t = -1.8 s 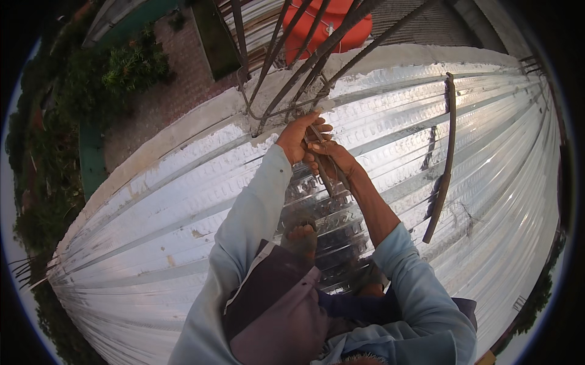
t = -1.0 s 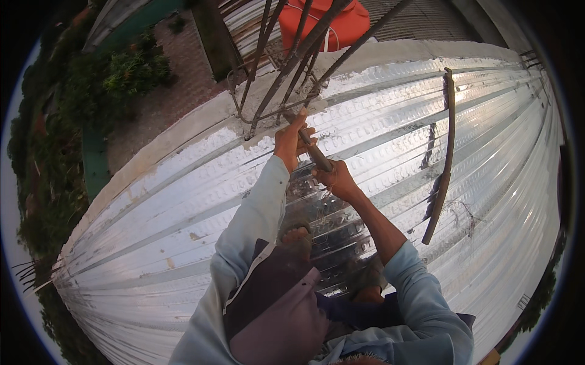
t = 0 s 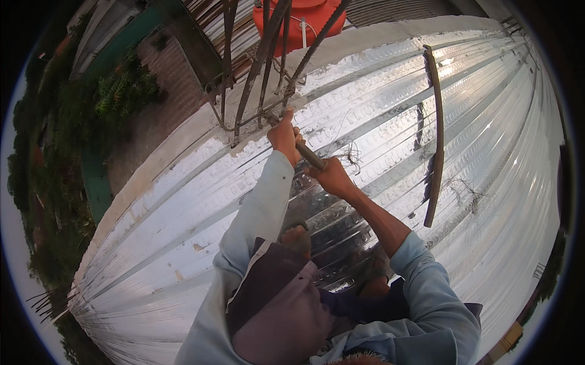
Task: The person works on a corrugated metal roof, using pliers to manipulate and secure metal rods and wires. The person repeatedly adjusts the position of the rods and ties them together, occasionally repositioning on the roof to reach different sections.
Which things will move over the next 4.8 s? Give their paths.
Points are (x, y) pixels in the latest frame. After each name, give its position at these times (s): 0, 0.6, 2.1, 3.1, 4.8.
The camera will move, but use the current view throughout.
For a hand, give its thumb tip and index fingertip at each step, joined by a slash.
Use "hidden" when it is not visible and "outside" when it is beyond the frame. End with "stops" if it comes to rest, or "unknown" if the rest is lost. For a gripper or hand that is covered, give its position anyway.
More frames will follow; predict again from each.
long-handled metal pliers: (302, 149) (303, 150) (287, 155) (306, 170) (306, 170)
thin tie wire: (351, 158) hidden hidden (322, 191) (296, 72)
left hand: (288, 109)/(288, 125) (278, 107)/(282, 122) (276, 130)/(277, 128) (253, 138)/(257, 136) unknown
right hand: (305, 172)/(316, 178) (311, 171)/(319, 142) (318, 177)/(309, 177) (331, 193)/(324, 192) (312, 60)/(291, 74)

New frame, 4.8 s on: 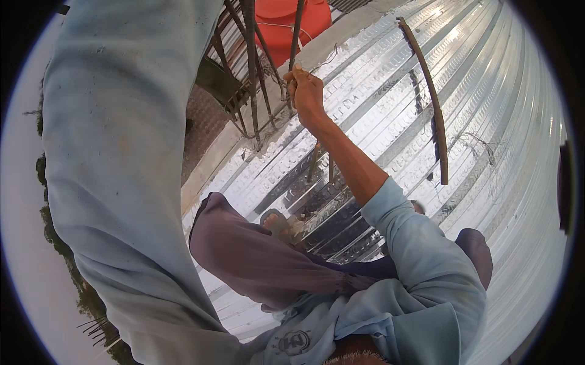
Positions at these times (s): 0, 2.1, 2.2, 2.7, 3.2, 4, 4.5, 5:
thin tie wire: (287, 80) (304, 122) (304, 130) (279, 132) (276, 128) (265, 136) (259, 144) (258, 137)
right hand: (296, 69)/(284, 83) (309, 143)/(318, 149) (312, 144)/(316, 146) (289, 138)/(288, 143) (280, 132)/(278, 131) (273, 136)/(271, 139) (263, 139)/(261, 139) (264, 137)/(260, 143)

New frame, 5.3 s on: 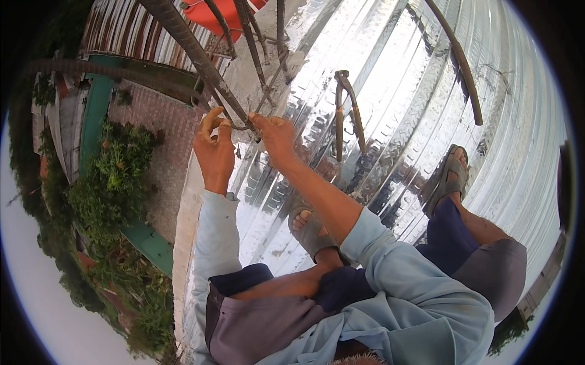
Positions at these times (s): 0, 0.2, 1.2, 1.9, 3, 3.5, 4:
long-handled metal pliers: (347, 111) (347, 111) (347, 111) (347, 111) (347, 111) (345, 110) (332, 122)
thin tie wire: (249, 124) (250, 124) (248, 129) (256, 136) (251, 131) (253, 126) (252, 125)
left hand: (226, 119)/(225, 113) (237, 106)/(247, 98) (238, 127)/(237, 123) (259, 146)/(268, 140) (237, 140)/(249, 135) (251, 129)/(260, 121) (256, 128)/(255, 124)
right hand: (252, 116)/(259, 132) (252, 114)/(260, 134) (255, 127)/(256, 126) (259, 129)/(260, 127) (260, 120)/(254, 131) (336, 136)/(360, 106) (333, 146)/(333, 128)

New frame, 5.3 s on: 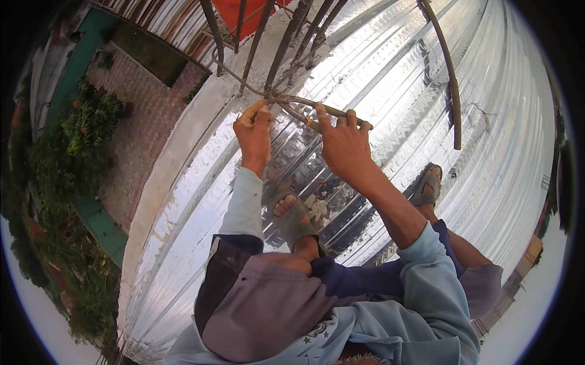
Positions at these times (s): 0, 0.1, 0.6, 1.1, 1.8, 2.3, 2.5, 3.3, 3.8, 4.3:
long-handled metal pliers: (311, 112) (312, 113) (295, 128) (248, 144) (294, 142) (283, 147) (289, 140) (287, 145) (280, 148) (244, 143)
left hand: (266, 108)/(268, 103) (266, 108)/(269, 103) (261, 109)/(266, 107) (254, 105)/(274, 120) (287, 109)/(288, 115) (268, 110)/(280, 114) (261, 127)/(263, 126) (282, 107)/(287, 111) (286, 108)/(289, 113) (263, 126)/(266, 134)
right hand: (331, 138)/(325, 106) (330, 137)/(324, 105) (300, 157)/(303, 143) (218, 156)/(220, 158) (296, 169)/(302, 145) (286, 174)/(283, 163) (299, 175)/(298, 150) (298, 181)/(286, 161) (277, 172)/(274, 169) (223, 159)/(222, 166)

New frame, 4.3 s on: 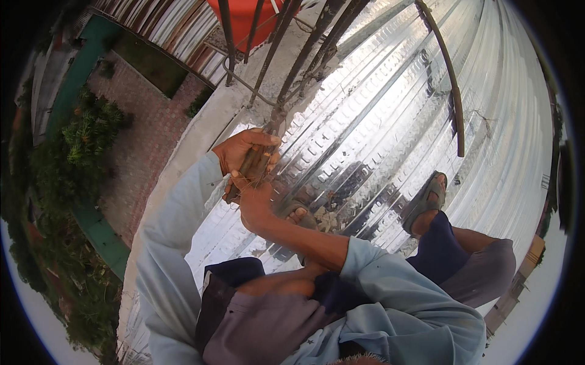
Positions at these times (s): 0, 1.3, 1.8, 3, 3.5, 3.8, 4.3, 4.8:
long-handled metal pliers: (257, 155) (301, 158) (305, 157) (296, 150) (294, 157) (298, 159) (292, 158) (298, 151)
left hand: (276, 138)/(278, 146) (307, 130)/(307, 145) (300, 117)/(299, 140) unknown
right hand: (234, 171)/(232, 178) (298, 188)/(304, 184) (311, 186)/(308, 190) (302, 179)/(318, 158) (305, 170)/(286, 180) (302, 168)/(292, 184) (301, 164)/(282, 168) (298, 187)/(299, 175)

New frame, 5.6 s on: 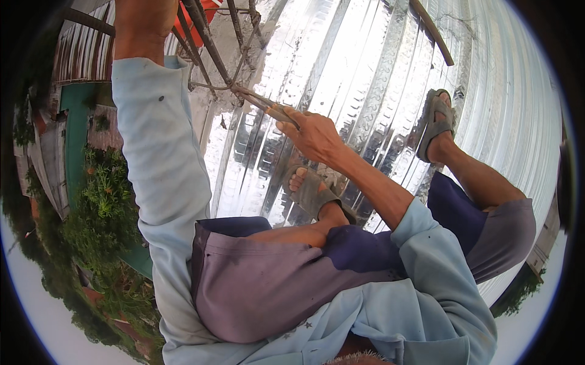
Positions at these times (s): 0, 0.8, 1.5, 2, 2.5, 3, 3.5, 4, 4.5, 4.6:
long-handled metal pliers: (270, 109) (267, 134) (258, 125) (225, 127) (179, 158) (184, 206) (214, 193) (295, 165) (282, 151) (282, 151)
thin tie wire: hidden hidden hidden (305, 84) (200, 118) (178, 151) (225, 115) (245, 92) (246, 104) (238, 93)
right hand: (279, 130)/(288, 109) (314, 120)/(289, 137) (313, 130)/(315, 124) (310, 87)/(324, 74) (225, 114)/(241, 104) (202, 147)/(222, 136) (252, 121)/(265, 122) (250, 86)/(263, 100) (251, 101)/(271, 109) (248, 100)/(268, 108)

